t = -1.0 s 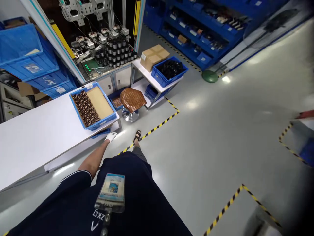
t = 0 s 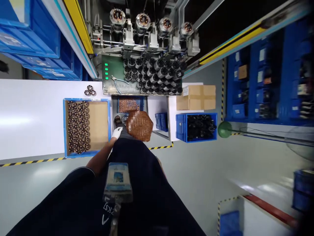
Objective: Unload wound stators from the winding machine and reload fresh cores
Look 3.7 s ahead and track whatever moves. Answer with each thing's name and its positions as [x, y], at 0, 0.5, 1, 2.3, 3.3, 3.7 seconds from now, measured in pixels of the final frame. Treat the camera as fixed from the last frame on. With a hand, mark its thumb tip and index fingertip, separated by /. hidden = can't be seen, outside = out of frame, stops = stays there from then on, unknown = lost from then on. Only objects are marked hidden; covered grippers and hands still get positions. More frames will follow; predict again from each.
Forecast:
left hand: [124, 127]/[123, 127] [121, 113]/[120, 114] [118, 104]/[112, 103] [117, 89]/[113, 88] stops

